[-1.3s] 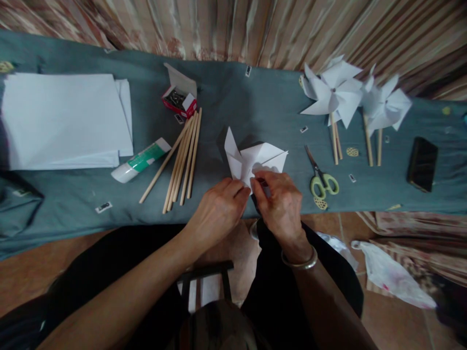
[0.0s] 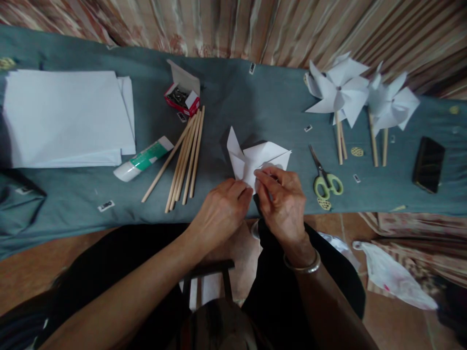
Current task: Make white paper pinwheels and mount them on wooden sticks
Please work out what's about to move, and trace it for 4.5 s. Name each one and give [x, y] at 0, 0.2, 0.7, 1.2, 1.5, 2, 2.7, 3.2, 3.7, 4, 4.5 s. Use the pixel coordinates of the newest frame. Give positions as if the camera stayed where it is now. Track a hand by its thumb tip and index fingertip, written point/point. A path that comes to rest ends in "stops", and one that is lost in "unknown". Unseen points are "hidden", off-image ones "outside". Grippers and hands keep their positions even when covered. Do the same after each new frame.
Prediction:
left hand: [247, 199]/[248, 198] [247, 198]/[247, 199] [249, 199]/[254, 194] [248, 197]/[250, 198] [247, 197]/[248, 199] [247, 198]/[248, 200] [241, 188]/[242, 185] [223, 170]/[228, 167] [223, 184]/[230, 179] [236, 196]/[239, 187] [237, 201]/[245, 188]
right hand: [261, 182]/[251, 173] [260, 182]/[250, 172] [261, 182]/[255, 173] [260, 183]/[250, 171] [260, 185]/[247, 170] [259, 185]/[247, 169] [260, 189]/[246, 170] [261, 189]/[245, 171] [265, 184]/[249, 171] [262, 180]/[249, 169] [272, 167]/[268, 147]

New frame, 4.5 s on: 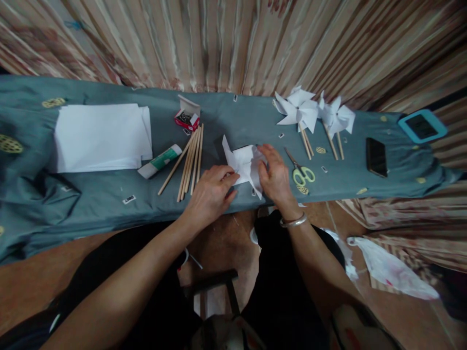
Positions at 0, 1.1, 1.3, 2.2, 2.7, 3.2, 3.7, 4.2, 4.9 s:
white folded paper pinwheel: [243, 166] [250, 176] stops
left hand: [234, 189]/[239, 179] [235, 178]/[244, 171] [254, 200]/[252, 191] [246, 203]/[245, 203] [244, 204]/[244, 204] [247, 202]/[253, 195] [247, 203]/[252, 197] stops
right hand: [258, 162]/[253, 149] [278, 186]/[273, 183] [285, 185]/[278, 185] [271, 196]/[267, 193] [259, 186]/[257, 186] [256, 182]/[255, 186] [256, 183]/[255, 184] [255, 183]/[252, 183] [255, 185]/[250, 181]

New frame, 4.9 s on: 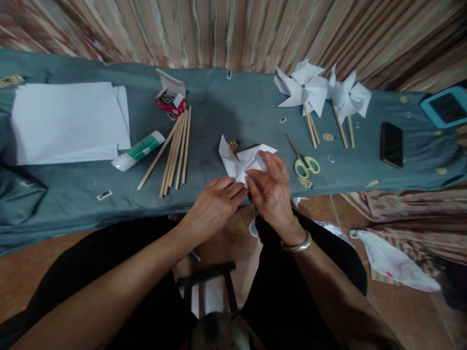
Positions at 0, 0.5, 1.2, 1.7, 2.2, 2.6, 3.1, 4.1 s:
left hand: [240, 200]/[244, 195] [241, 200]/[244, 194] [231, 181]/[233, 167] [223, 175]/[223, 160] [228, 165]/[236, 168] [231, 162]/[242, 165] [238, 164]/[242, 161] [240, 165]/[239, 160]
right hand: [249, 178]/[243, 173] [250, 178]/[244, 173] [248, 190]/[241, 174] [247, 184]/[240, 175] [251, 181]/[242, 176] [253, 186]/[243, 178] [231, 206]/[242, 167] [221, 221]/[236, 168]

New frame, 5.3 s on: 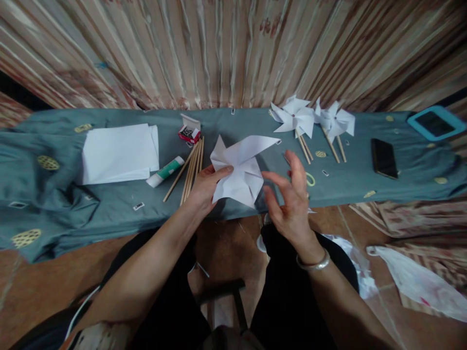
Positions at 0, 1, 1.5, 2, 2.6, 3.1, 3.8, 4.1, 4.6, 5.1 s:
white folded paper pinwheel: [236, 169] [243, 170] [251, 169] [252, 171] [251, 171] [253, 178] [254, 183] stops
left hand: [237, 169]/[232, 164] [244, 169]/[239, 164] [254, 170]/[245, 164] [257, 173]/[247, 166] [254, 173]/[245, 167] [255, 179]/[247, 172] [257, 185]/[249, 178] stops
right hand: [267, 189]/[261, 175] [252, 193]/[246, 192] [256, 181]/[253, 185] [257, 181]/[255, 184] [252, 183]/[252, 184] [265, 177]/[262, 174] [253, 185]/[254, 188] [253, 184]/[255, 184] [254, 183]/[253, 180] [254, 181]/[251, 178]

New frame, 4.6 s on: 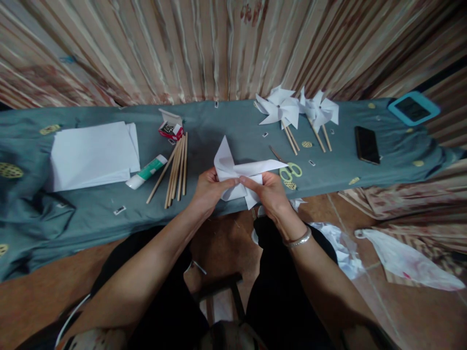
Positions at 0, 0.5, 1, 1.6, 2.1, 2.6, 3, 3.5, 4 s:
white folded paper pinwheel: [239, 177] [239, 177] [240, 177] [240, 179] [236, 175] [234, 177] [234, 176] [214, 161] [62, 126]
left hand: [245, 181]/[236, 173] [242, 179]/[235, 174] [244, 179]/[235, 175] [242, 182]/[235, 177] [236, 177]/[229, 172] [235, 179]/[229, 171] [234, 179]/[228, 172] [215, 165]/[208, 159] [68, 126]/[60, 129]
right hand: [238, 178]/[238, 175] [238, 177]/[236, 174] [239, 176]/[239, 175] [238, 179]/[238, 178] [237, 177]/[240, 178] [232, 178]/[233, 177] [232, 177]/[232, 174] [253, 148]/[245, 156] [191, 145]/[188, 145]

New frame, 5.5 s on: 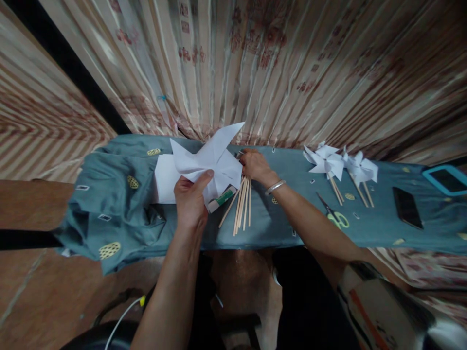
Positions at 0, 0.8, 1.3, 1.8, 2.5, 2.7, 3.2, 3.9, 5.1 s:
white folded paper pinwheel: [212, 168] [222, 167] [222, 168] [220, 167] [238, 169] [249, 172] [264, 174] [264, 176] [277, 184]
small metal pin: hidden hidden hidden hidden hidden hidden [279, 194] [277, 197] [294, 194]
left hand: [215, 171]/[207, 168] [226, 170]/[217, 166] [227, 171]/[218, 167] [224, 170]/[214, 165] [240, 172]/[230, 169] [253, 173]/[243, 170] [268, 176]/[257, 174] [269, 177]/[258, 176] [280, 185]/[270, 180]
right hand: [241, 167]/[241, 165] [238, 164]/[239, 166] [240, 163]/[240, 166] [240, 164]/[237, 166] [273, 191]/[271, 193] [277, 199]/[274, 200] [282, 196]/[276, 191] [277, 200]/[274, 197] [296, 196]/[296, 193]

